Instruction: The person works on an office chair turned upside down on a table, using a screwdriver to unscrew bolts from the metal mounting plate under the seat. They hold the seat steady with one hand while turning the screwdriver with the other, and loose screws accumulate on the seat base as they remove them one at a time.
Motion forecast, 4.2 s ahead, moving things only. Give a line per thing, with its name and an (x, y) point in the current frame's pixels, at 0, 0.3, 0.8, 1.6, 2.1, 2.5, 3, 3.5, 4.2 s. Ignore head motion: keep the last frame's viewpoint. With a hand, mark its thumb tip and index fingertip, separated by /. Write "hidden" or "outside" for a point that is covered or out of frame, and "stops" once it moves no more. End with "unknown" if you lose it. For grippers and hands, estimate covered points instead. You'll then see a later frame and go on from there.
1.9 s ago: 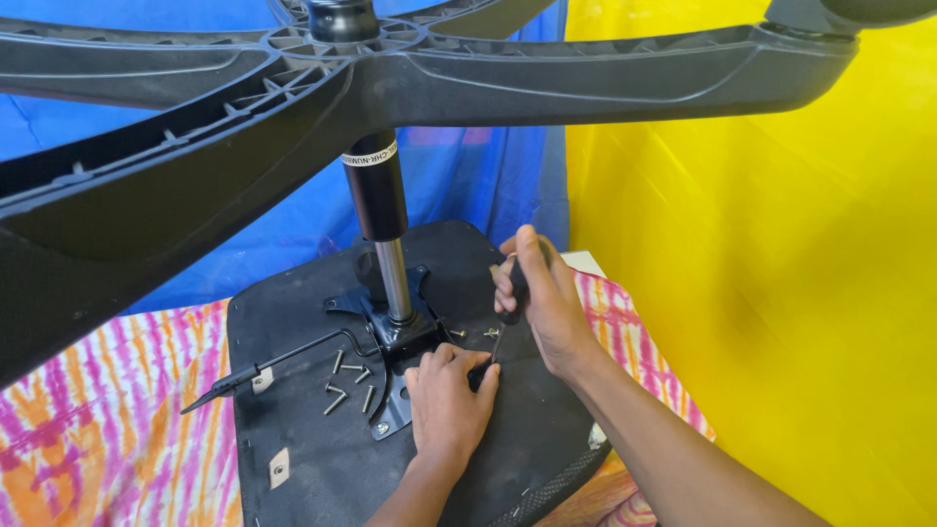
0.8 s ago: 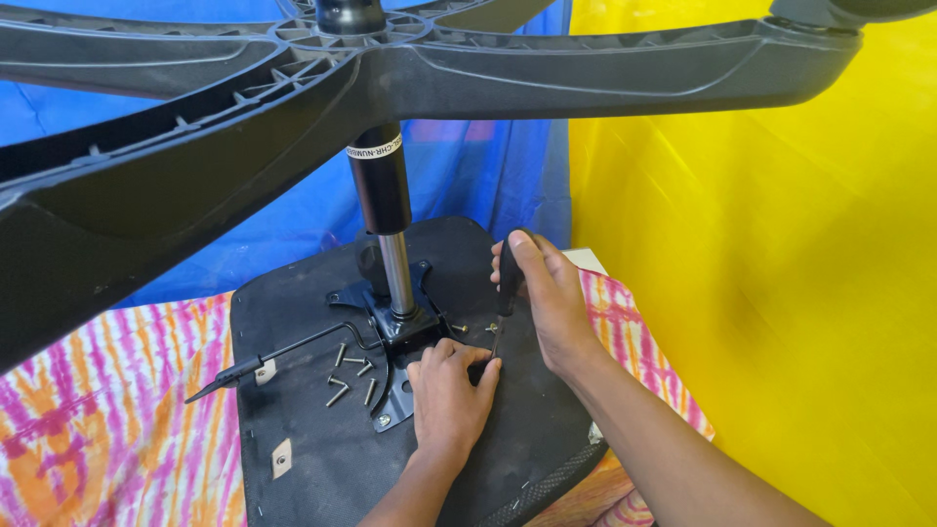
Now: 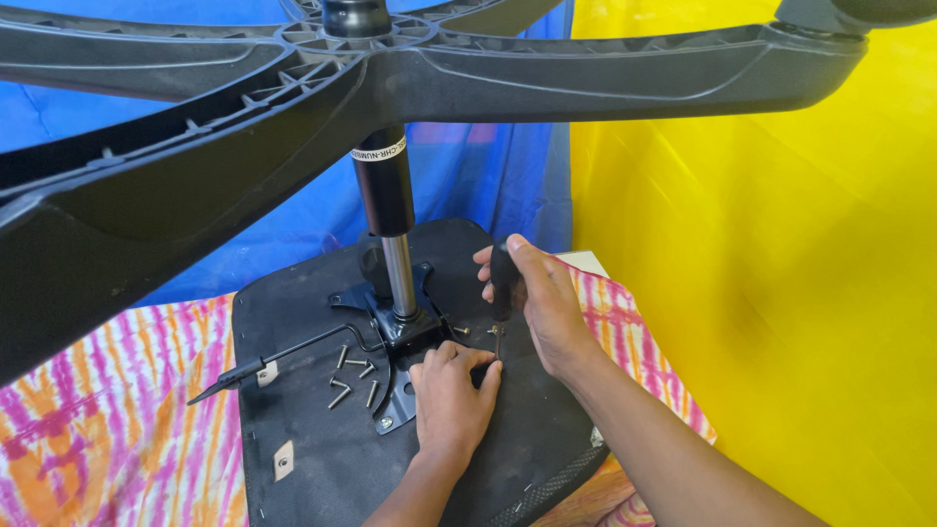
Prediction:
right hand: (519, 240)/(481, 260) (497, 249)/(511, 257) (545, 232)/(500, 250) (536, 227)/(501, 250) (496, 249)/(517, 259) (535, 234)/(497, 252) (501, 245)/(514, 264) (536, 234)/(494, 253) (497, 240)/(500, 264)

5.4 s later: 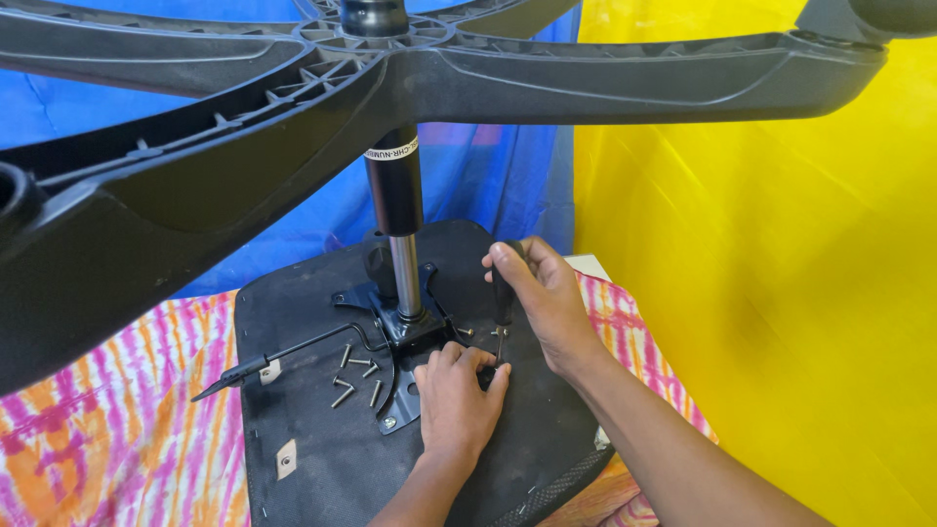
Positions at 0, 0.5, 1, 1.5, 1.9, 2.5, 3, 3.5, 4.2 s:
black-handled screwdriver: (504, 297) (515, 294) (509, 302) (510, 292) (512, 301) (510, 300) (507, 292) (522, 302) (512, 299)
right hand: (500, 250)/(497, 258) (534, 236)/(500, 254) (493, 253)/(510, 258) (529, 236)/(492, 252) (493, 250)/(502, 266) (497, 248)/(514, 262) (526, 241)/(484, 256) (501, 248)/(523, 266) (525, 244)/(498, 268)

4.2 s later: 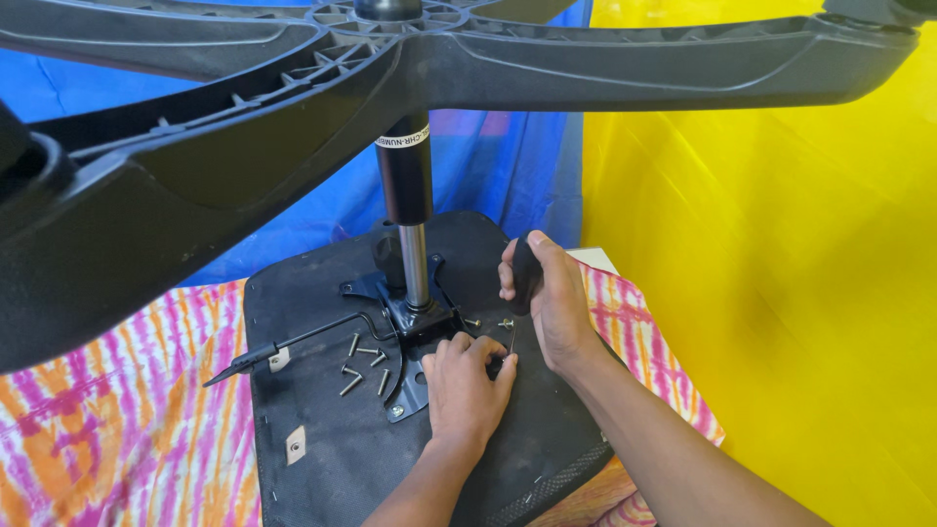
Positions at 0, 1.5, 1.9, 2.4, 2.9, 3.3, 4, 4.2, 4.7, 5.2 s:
right hand: (537, 233)/(508, 258) (502, 242)/(524, 255) (522, 224)/(516, 253) (507, 241)/(507, 253) (535, 238)/(515, 250) (546, 226)/(507, 252) (537, 220)/(530, 243) (554, 219)/(510, 249) (548, 222)/(517, 264) (532, 227)/(534, 244)

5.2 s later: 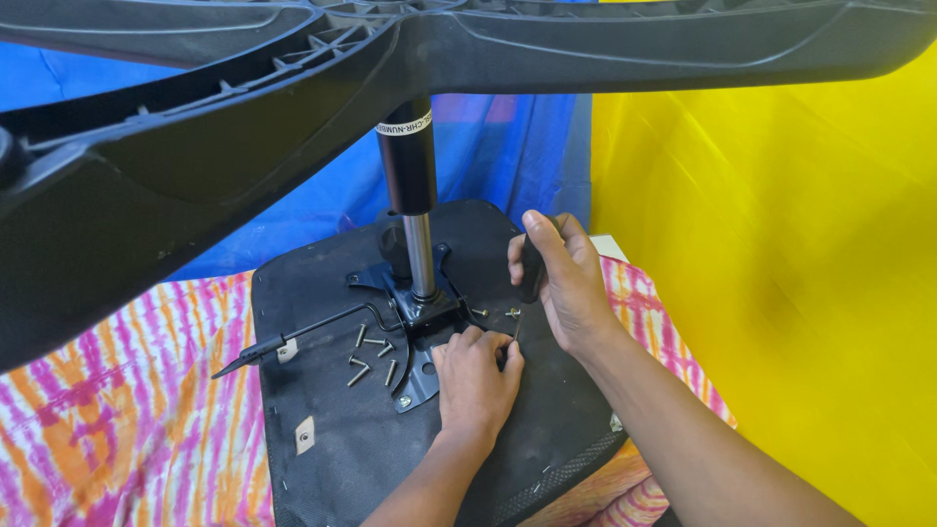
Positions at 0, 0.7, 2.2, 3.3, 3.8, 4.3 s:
right hand: (535, 218)/(537, 236) (529, 233)/(543, 247) (556, 201)/(526, 235) (546, 203)/(501, 232) (511, 217)/(515, 222) (525, 216)/(524, 230)

